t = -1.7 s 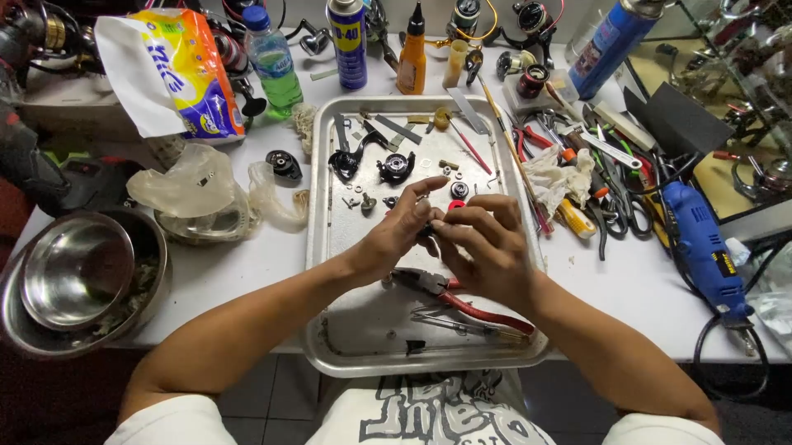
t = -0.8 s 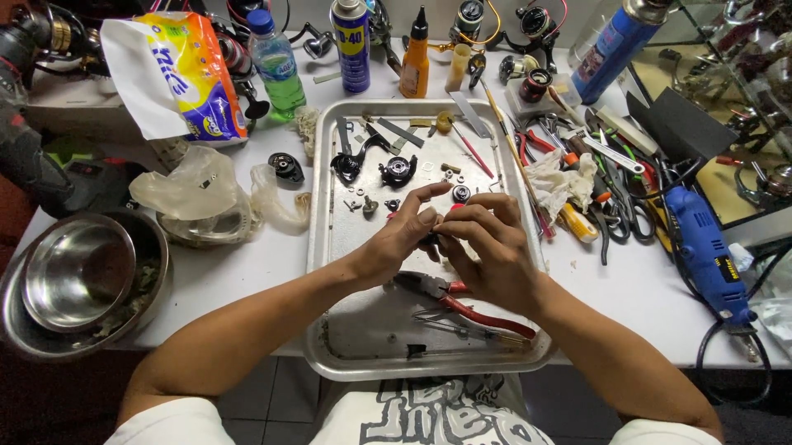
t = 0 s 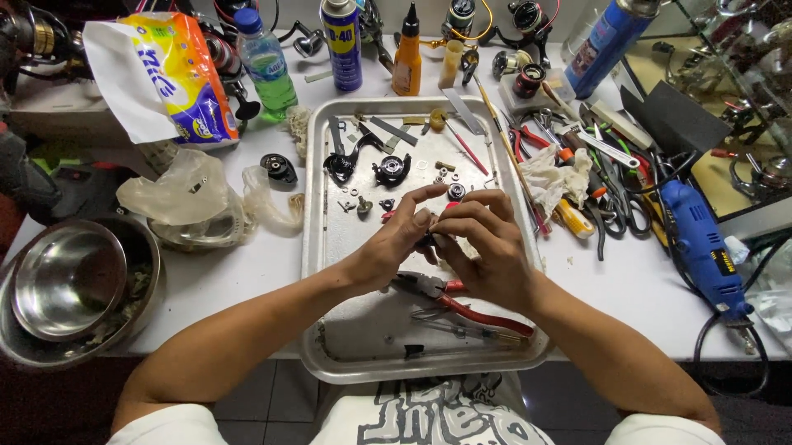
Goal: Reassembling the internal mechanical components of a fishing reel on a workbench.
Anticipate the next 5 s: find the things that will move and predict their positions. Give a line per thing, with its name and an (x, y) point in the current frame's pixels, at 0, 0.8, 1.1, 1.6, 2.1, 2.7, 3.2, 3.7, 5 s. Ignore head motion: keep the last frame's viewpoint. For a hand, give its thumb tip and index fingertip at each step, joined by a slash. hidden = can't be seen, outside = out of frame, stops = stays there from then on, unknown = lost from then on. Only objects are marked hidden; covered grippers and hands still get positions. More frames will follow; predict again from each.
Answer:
left hand: (425, 211)/(445, 189) (419, 200)/(448, 182) (417, 201)/(439, 181) (412, 196)/(440, 184) (416, 202)/(444, 185) (420, 205)/(446, 184) (426, 213)/(447, 185) (419, 205)/(439, 181) (416, 197)/(435, 183)

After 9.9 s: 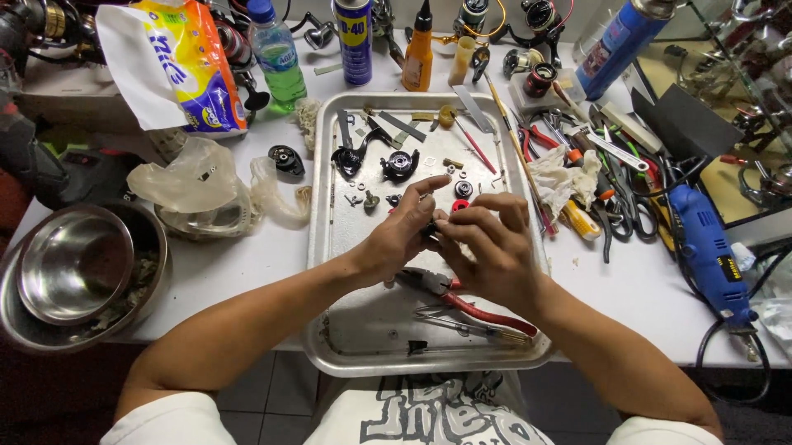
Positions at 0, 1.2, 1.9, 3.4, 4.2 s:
black fishing reel rotor: (429, 230) (426, 214) (420, 224) (435, 250) (432, 244)
small crumpled stained tissue: (467, 253) (467, 253) (459, 258) (460, 273) (466, 269)
left hand: (426, 198)/(447, 180) (401, 174)/(443, 170) (396, 182)/(448, 176) (440, 267)/(472, 198) (445, 257)/(460, 190)
right hand: (440, 231)/(440, 229) (460, 221)/(457, 206) (478, 265)/(462, 257) (458, 253)/(455, 239) (464, 258)/(457, 241)

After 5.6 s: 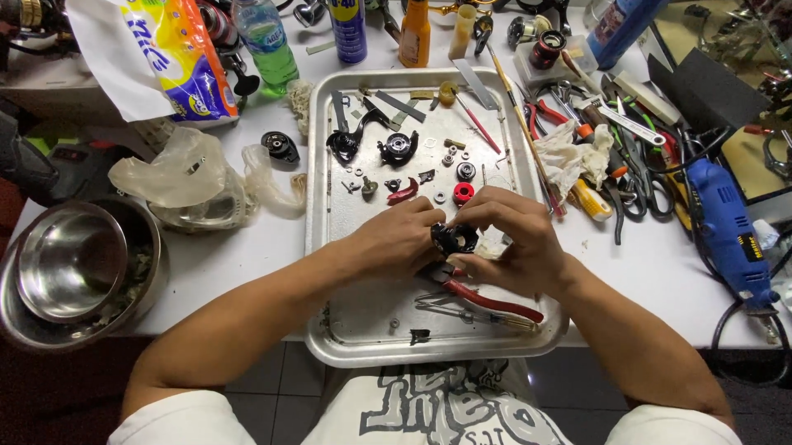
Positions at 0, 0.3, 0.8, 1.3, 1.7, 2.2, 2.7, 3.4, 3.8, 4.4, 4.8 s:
black fishing reel rotor: (453, 239) (449, 240) (473, 205) (453, 226) (448, 222) (435, 197) (440, 202) (440, 202) (438, 199) (448, 205) (443, 197)
small crumpled stained tissue: (485, 247) (485, 247) (485, 247) (485, 247) (485, 247) (438, 252) (477, 216) (464, 210) stops
left hand: (442, 252)/(435, 246) (436, 240)/(433, 233) (442, 242)/(446, 222) (434, 205)/(466, 182) (437, 232)/(467, 178) (440, 231)/(442, 167) (448, 232)/(444, 172) (452, 231)/(448, 174) (452, 227)/(445, 170) (458, 231)/(456, 175) (450, 226)/(451, 170)
right hand: (445, 255)/(449, 223) (442, 258)/(446, 227) (485, 210)/(468, 183) (471, 230)/(447, 197) (466, 220)/(458, 171) (444, 257)/(435, 238) (475, 209)/(467, 194) (459, 213)/(445, 208) (461, 204)/(452, 201) stops

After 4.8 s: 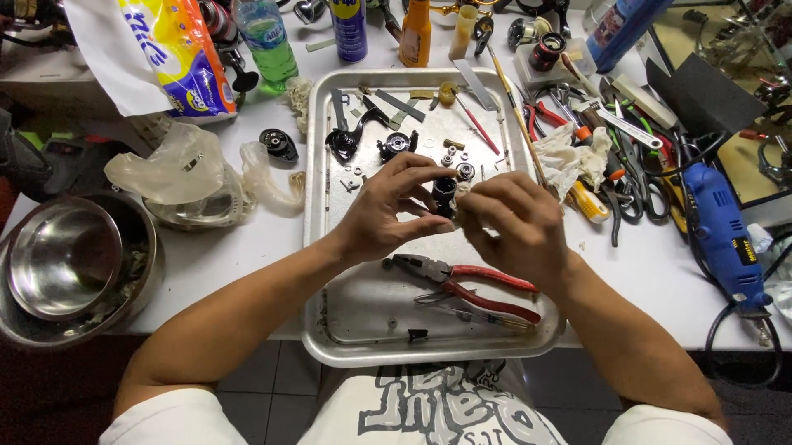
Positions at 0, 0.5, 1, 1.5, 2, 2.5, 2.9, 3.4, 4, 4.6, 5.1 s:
black fishing reel rotor: (443, 197) (439, 196) (446, 201) (430, 196) (436, 191) (437, 192) (427, 185) (424, 175) (408, 156) stops
small crumpled stained tissue: (464, 204) (461, 198) (468, 206) (473, 213) (457, 216) (451, 225) (452, 224) (443, 230) (433, 247) (431, 243) (433, 231)
left hand: (450, 226)/(452, 169) (448, 222)/(444, 169) (448, 229)/(456, 177) (424, 201)/(450, 162) (435, 205)/(453, 165) (438, 215)/(447, 163) (419, 182)/(441, 151) (421, 187)/(432, 146) (413, 183)/(418, 126) (418, 177)/(421, 128) (418, 177)/(424, 129)
right hand: (464, 202)/(457, 202) (453, 213)/(454, 207) (467, 203)/(455, 198) (486, 194)/(477, 183) (456, 205)/(461, 189) (456, 207)/(455, 202) (461, 217)/(448, 213) (449, 229)/(439, 231) (449, 251)/(444, 249) (444, 239)/(438, 238) (447, 230)/(443, 231)

